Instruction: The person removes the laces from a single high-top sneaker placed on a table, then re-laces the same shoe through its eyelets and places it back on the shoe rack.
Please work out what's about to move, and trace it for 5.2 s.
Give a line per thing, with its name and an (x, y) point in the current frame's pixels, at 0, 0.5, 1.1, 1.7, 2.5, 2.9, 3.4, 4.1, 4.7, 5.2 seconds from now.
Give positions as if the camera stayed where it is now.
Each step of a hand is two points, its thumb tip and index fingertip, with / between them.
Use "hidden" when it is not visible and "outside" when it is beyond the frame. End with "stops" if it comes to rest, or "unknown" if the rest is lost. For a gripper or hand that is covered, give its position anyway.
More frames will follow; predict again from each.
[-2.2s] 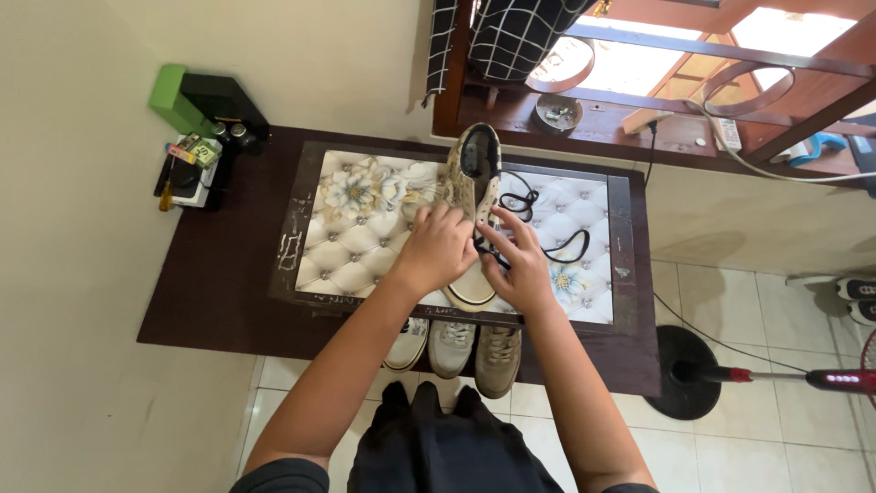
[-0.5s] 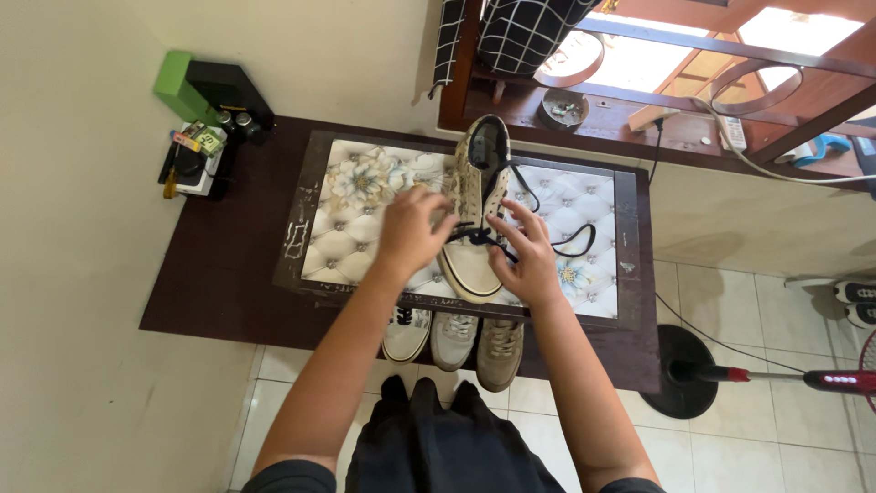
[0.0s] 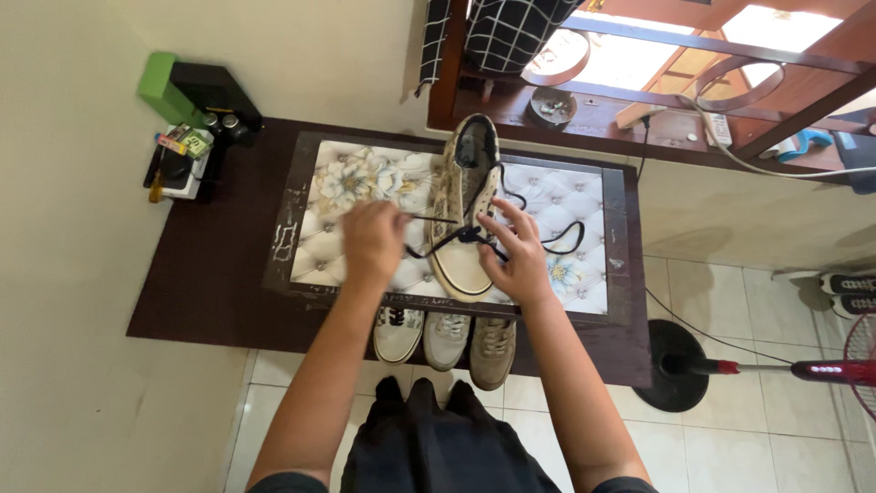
left hand: (411, 218)/(400, 224) (454, 227)/(448, 222) (448, 227)/(443, 213) (398, 217)/(393, 208) (444, 241)/(428, 220) (459, 209)/(444, 218) (459, 151)/(446, 138) (455, 238)/(447, 202) (449, 232)/(446, 198) (449, 232)/(445, 198)
right hand: (483, 247)/(478, 218) (483, 248)/(478, 217) (482, 250)/(476, 219) (481, 248)/(476, 219) (481, 248)/(491, 235) (494, 225)/(496, 221) (501, 159)/(505, 142) (477, 230)/(478, 226) (483, 236)/(472, 226) (484, 248)/(483, 242)

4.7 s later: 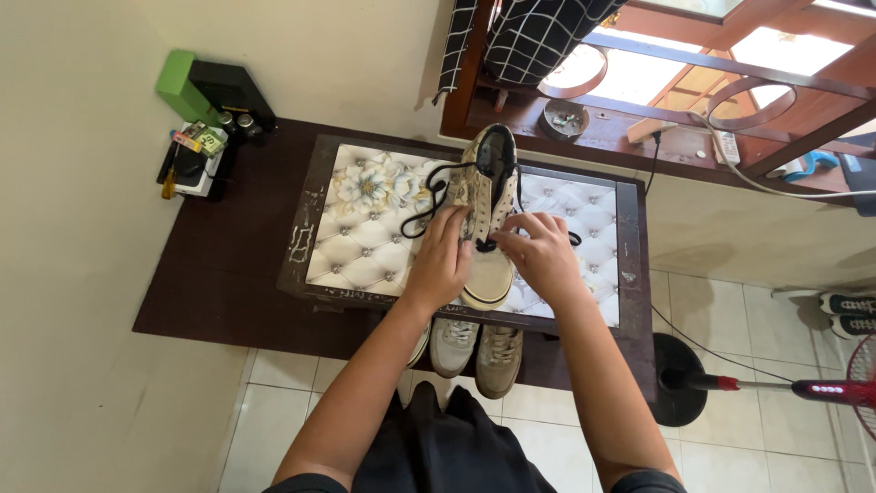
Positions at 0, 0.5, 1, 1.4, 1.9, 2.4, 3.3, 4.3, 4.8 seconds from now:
black shoelace: (486, 245) (485, 248) (487, 246) (489, 249) (500, 249) (494, 245) (495, 246) (509, 248) (509, 247)
right hand: (502, 247)/(491, 237) (502, 259)/(501, 253) (504, 247)/(506, 240) (493, 244)/(512, 235) (542, 259)/(545, 255) (517, 231)/(518, 227) (512, 244)/(516, 242) (553, 255)/(556, 251) (529, 249)/(532, 247)

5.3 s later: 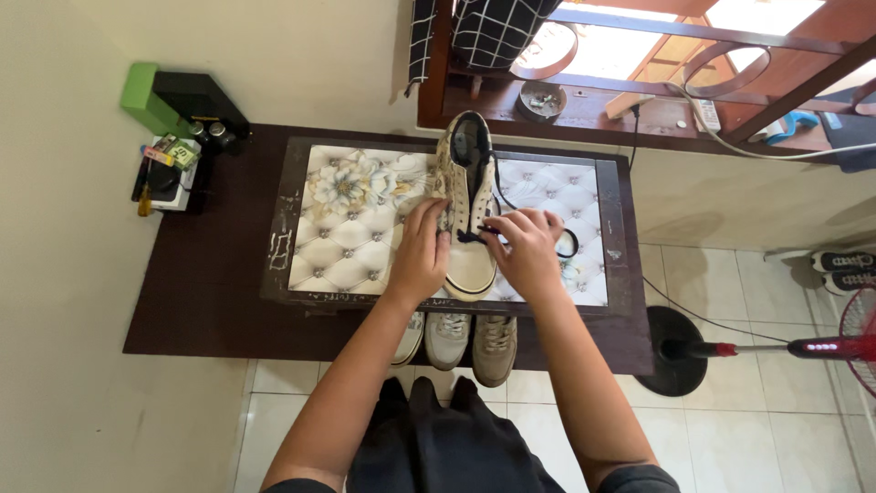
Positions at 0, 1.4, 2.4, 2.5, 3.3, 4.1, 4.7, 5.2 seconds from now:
black shoelace: (479, 236) (499, 243) (474, 239) (472, 239) (466, 238) (449, 235) (464, 240) (466, 240)
left hand: (445, 234)/(444, 202) (454, 237)/(458, 218) (458, 234)/(446, 236) (439, 237)/(426, 246) (417, 235)/(401, 235) (387, 233)/(377, 231) (445, 234)/(439, 231) (450, 235)/(444, 218)
right hand: (485, 237)/(488, 226) (519, 241)/(529, 214) (480, 252)/(474, 221) stops

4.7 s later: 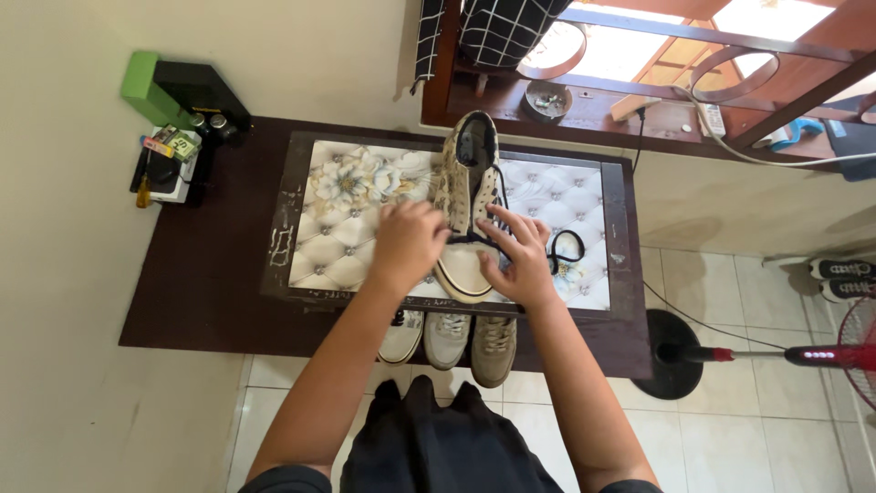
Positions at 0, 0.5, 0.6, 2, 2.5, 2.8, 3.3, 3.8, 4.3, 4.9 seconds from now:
black shoelace: (468, 238) (470, 238) (469, 238) (463, 236) (464, 237) (468, 239) (472, 227) (471, 237) (464, 237) (472, 261)
left hand: (449, 231)/(443, 229) (455, 232)/(449, 215) (457, 236)/(451, 222) (425, 228)/(416, 212) (390, 229)/(385, 231) (450, 248)/(434, 222) (475, 166)/(458, 169) (435, 158)/(426, 144) (444, 231)/(446, 199) (445, 232)/(452, 202)
right hand: (485, 256)/(480, 223) (483, 257)/(479, 223) (483, 257)/(479, 223) (483, 255)/(480, 222) (486, 255)/(485, 224) (490, 246)/(500, 236) (498, 174)/(496, 169) (516, 178)/(516, 162) (474, 240)/(474, 237) (488, 234)/(496, 235)

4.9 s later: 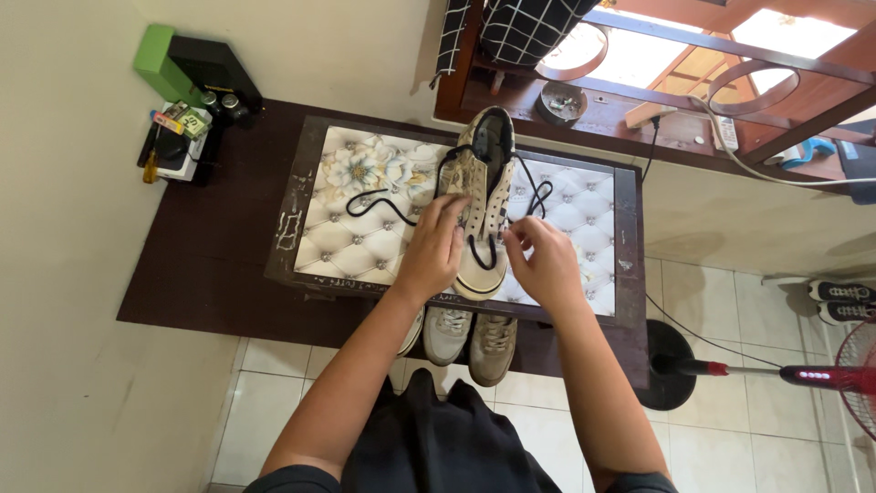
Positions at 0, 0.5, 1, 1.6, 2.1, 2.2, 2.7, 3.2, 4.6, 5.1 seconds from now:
black shoelace: (485, 260) (496, 251) (489, 239) (491, 246) (511, 258) (513, 258) (504, 260) (499, 259) (519, 259) (518, 261)
left hand: (459, 229)/(468, 199) (460, 229)/(467, 200) (481, 246)/(483, 232) (486, 253)/(484, 242) (479, 248)/(457, 256) (478, 250)/(455, 257) (477, 251)/(463, 244) stops
right hand: (503, 234)/(511, 235) (521, 248)/(524, 234) (495, 241)/(500, 234) (496, 245)/(506, 245) (544, 258)/(554, 259) (543, 250)/(555, 251) (519, 246)/(523, 244) (502, 244)/(508, 230) (546, 247)/(552, 239) (538, 253)/(538, 251)

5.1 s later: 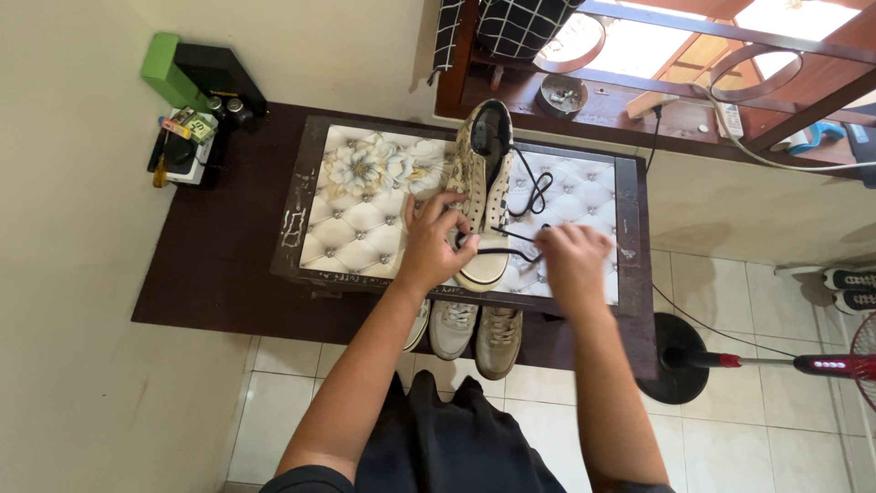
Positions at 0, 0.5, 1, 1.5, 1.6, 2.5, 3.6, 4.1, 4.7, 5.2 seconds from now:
black shoelace: (517, 252) (503, 247) (533, 252) (489, 254) (480, 254) (458, 255) (452, 256) (461, 253) (470, 253) (450, 255)
left hand: (474, 240)/(460, 236) (476, 241)/(461, 236) (473, 234)/(460, 230) (452, 238)/(444, 241) (428, 241)/(418, 245) (393, 221)/(386, 222) (414, 221)/(403, 212) (435, 229)/(426, 227) (471, 238)/(459, 222) (384, 221)/(377, 221)
right hand: (537, 243)/(538, 242) (503, 238)/(510, 226) (548, 242)/(556, 229) (477, 260)/(484, 216) (479, 261)/(485, 217) stops

